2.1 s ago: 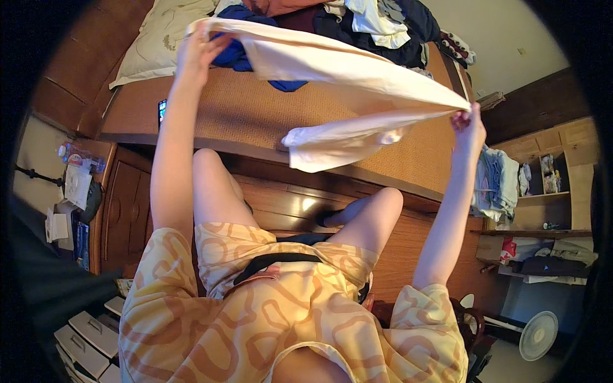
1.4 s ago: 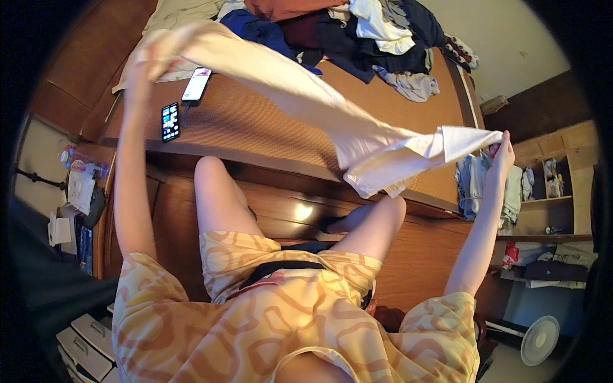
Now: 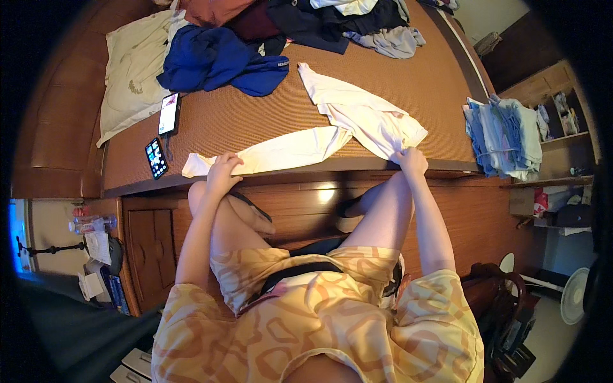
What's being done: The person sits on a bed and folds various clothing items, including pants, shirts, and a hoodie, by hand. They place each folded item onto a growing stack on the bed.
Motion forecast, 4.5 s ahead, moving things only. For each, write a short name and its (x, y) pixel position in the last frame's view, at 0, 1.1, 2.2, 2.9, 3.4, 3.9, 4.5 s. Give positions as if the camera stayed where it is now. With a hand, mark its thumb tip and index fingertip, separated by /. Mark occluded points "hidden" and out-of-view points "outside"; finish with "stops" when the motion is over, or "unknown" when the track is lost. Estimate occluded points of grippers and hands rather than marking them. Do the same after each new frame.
white long pants: (345, 120) (353, 131) (317, 164) (289, 185) (298, 89) (319, 89) (335, 83)
left hand: (240, 178)/(241, 162) (280, 156)/(279, 142) (289, 182)/(302, 171) (292, 202)/(292, 180) (269, 134)/(270, 116) (222, 135)/(224, 132) (154, 148)/(155, 138)
right hand: (397, 153)/(406, 155) (431, 141)/(435, 142) (362, 168)/(361, 156) (304, 174)/(297, 169) (300, 0)/(288, 11) outside (524, 52)/(518, 47)

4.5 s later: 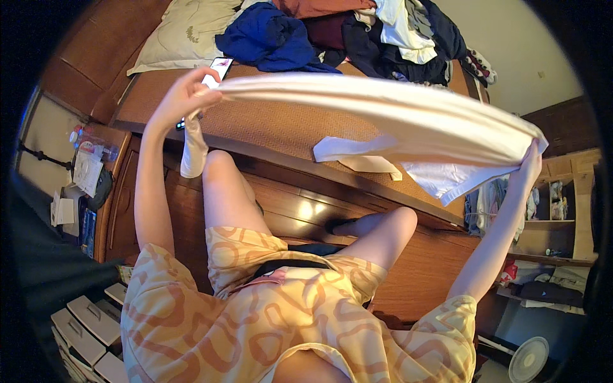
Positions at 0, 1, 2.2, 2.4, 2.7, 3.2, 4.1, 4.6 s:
white long pants: (402, 115) (374, 141) (363, 140) (363, 138) (363, 139) (366, 140) (374, 146) (378, 164)
left hand: (215, 94)/(218, 86) (255, 104)/(255, 101) (237, 114)/(236, 101) (229, 113)/(232, 107) (242, 111)/(242, 110) (245, 74)/(244, 74) (356, 168)/(354, 170) (309, 186)/(308, 181)
right hand: (536, 139)/(533, 134) (432, 178)/(444, 176) (432, 186)/(441, 185) (432, 185)/(440, 185) (432, 185)/(440, 184) (432, 185)/(440, 185) (407, 167)/(417, 159) (406, 165)/(417, 158)

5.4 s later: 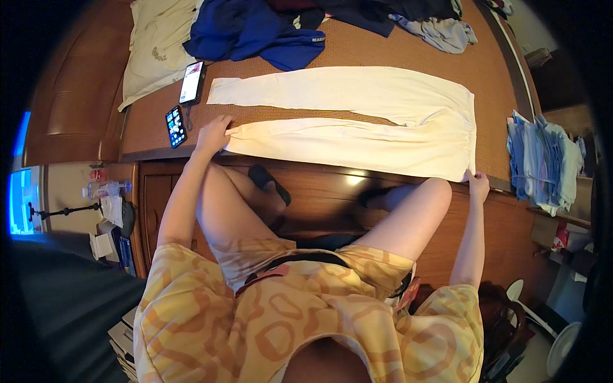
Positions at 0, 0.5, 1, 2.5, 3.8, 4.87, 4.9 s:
white long pants: (369, 124) (361, 119) (371, 122) (356, 95) (360, 123) (389, 132) (389, 134)
left hand: (230, 134)/(232, 119) (213, 120)/(213, 124) (221, 146)/(212, 149) (214, 84)/(214, 84) (295, 123)/(288, 124) (374, 145)/(366, 133) (373, 146)/(363, 132)
right hand: (468, 170)/(477, 174) (489, 163)/(489, 166) (483, 169)/(480, 172) (470, 128)/(470, 132) (420, 130)/(431, 125) (389, 162)/(365, 169) (392, 160)/(368, 165)

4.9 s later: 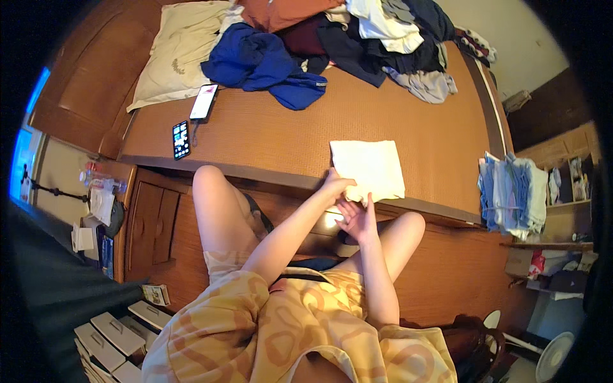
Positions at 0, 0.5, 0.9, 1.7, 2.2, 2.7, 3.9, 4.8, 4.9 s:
white long pants: (368, 169) (372, 180) (533, 184) (534, 188) (539, 188) stops
grey drawstring shorts: (400, 11) (400, 11) (400, 11) (400, 11) (400, 11) (400, 11) (365, 96) (352, 119) (344, 100)
left hand: (354, 180)/(345, 169) (351, 207)/(341, 190) (323, 213)/(324, 211) (303, 200)/(305, 199) (275, 160)/(266, 145) (280, 148)/(266, 135) (285, 146)/(270, 133) (257, 95)/(258, 86) (240, 70)/(244, 61)
right hand: (369, 193)/(348, 197) (382, 184)/(380, 179) (540, 184)/(538, 178) (542, 201)/(539, 198) (545, 187)/(551, 191) (400, 18)/(413, 12) (422, 93)/(413, 91) (489, 94)/(473, 89) (500, 102)/(486, 93)

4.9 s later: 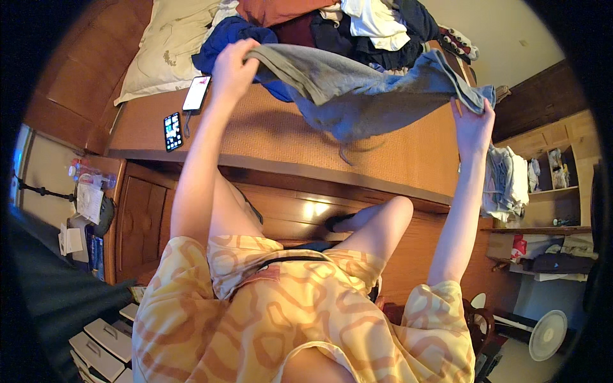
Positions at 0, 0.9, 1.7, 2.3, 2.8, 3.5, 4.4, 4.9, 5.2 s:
grey drawstring shorts: (354, 94) (253, 87) (322, 138) (320, 146) (310, 129) (305, 136) (326, 148) (335, 164) (424, 163)
left hand: (255, 60)/(258, 51) (126, 58)/(138, 55) (273, 163)/(263, 142) (257, 164)/(254, 158) (248, 117)/(243, 119) (257, 129)/(253, 129) (316, 184)/(328, 165) (333, 197)/(345, 191) (330, 204)/(339, 202)
right hand: (484, 101)/(472, 93) (397, 33)/(380, 28) (375, 176)/(391, 170) (370, 198)/(365, 199) (384, 113)/(377, 112) (301, 151)/(309, 132) (351, 176)/(353, 188) (354, 172)/(353, 166) (442, 163)/(441, 156)

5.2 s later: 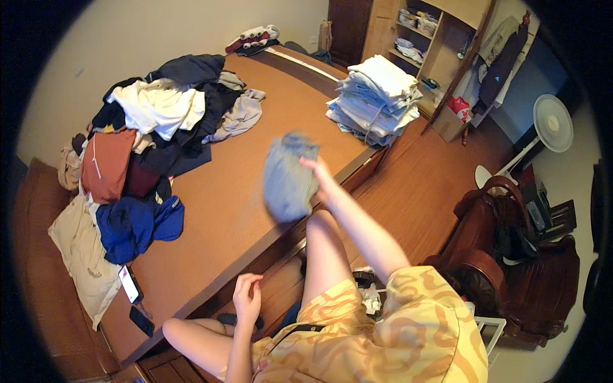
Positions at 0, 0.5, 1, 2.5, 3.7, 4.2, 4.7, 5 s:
grey drawstring shorts: (290, 177) (373, 36) (376, 65) (401, 68) hidden (396, 70) stops
dark charcoal garment: (189, 69) (189, 69) (189, 69) (189, 69) (186, 69) (214, 110) (215, 211) (240, 217)
left hand: (258, 285)/(262, 278) (255, 266)/(260, 261) (256, 267)/(261, 263) (234, 271)/(237, 267) (203, 270)/(187, 271) (204, 261)/(187, 262) (199, 263)/(185, 263) (228, 260)/(213, 255)
right hand: (303, 158)/(301, 151) (403, 33)/(401, 35) (395, 54)/(409, 47) (410, 72)/(414, 68) (197, 77)/(196, 78) (255, 144)/(257, 147) (232, 259)/(226, 260) (264, 235)/(258, 217)

